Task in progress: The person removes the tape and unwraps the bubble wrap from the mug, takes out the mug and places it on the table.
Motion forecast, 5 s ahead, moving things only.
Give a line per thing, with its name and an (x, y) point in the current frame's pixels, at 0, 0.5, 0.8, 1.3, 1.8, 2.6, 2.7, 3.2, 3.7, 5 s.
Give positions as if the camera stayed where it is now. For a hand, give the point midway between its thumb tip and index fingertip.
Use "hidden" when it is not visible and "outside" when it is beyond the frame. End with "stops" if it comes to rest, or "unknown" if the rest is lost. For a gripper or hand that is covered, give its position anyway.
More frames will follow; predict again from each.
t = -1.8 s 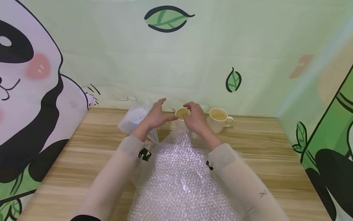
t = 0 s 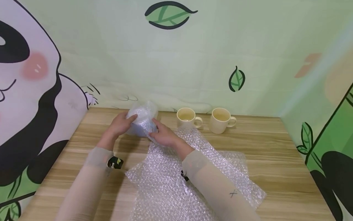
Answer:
blue mug in bubble wrap: (142, 120) (142, 120) (141, 119) (141, 119) (149, 122) (164, 136) (166, 137) (183, 149) (196, 163) (202, 165)
left hand: (136, 114) (135, 113) (132, 111) (134, 110) (140, 114) (157, 129) (159, 130) (170, 140) (181, 152) (192, 157)
right hand: (151, 124) (151, 125) (151, 124) (152, 122) (157, 125) (171, 138) (174, 140) (188, 152) (200, 165) (197, 158)

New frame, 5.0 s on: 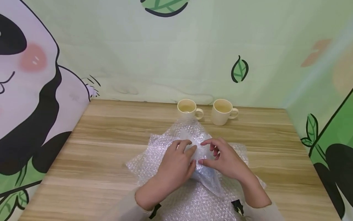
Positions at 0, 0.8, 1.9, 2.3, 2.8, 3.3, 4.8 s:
blue mug in bubble wrap: (199, 158) (204, 163) (204, 165) (205, 166) (205, 167) (206, 168) (203, 167)
left hand: (192, 150) (197, 154) (199, 153) (198, 154) (200, 153) (200, 152) (200, 150)

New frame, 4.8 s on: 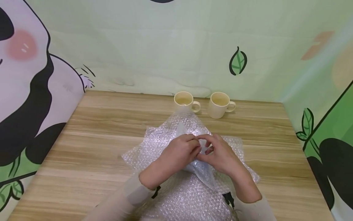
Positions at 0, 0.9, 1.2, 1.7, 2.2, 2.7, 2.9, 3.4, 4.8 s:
blue mug in bubble wrap: (199, 160) (196, 156) (192, 154) (188, 153) stops
left hand: (196, 144) (188, 141) (182, 138) (168, 132) (152, 132) (141, 134) (139, 135) (136, 137) (153, 141)

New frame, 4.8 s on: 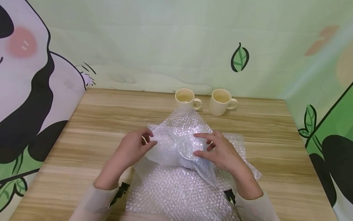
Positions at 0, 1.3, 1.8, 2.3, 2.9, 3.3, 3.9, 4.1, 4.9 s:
left hand: (154, 139) (155, 140) (155, 140) (155, 140) (156, 140) (158, 133) (190, 144) (189, 144) (189, 141)

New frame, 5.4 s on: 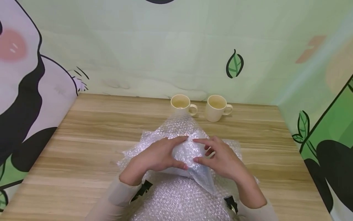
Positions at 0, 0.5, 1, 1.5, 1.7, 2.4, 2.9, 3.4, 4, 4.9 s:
right hand: (191, 147) (199, 144) (205, 143) (209, 143) (211, 144) (221, 139) (229, 140) (232, 142) (233, 140) (210, 159)

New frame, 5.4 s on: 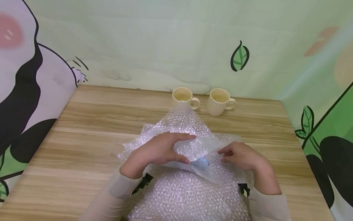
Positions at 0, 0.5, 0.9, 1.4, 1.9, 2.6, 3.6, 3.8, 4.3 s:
right hand: (214, 154) (223, 153) (228, 153) (228, 153) (228, 153) (224, 152) (192, 149) stops

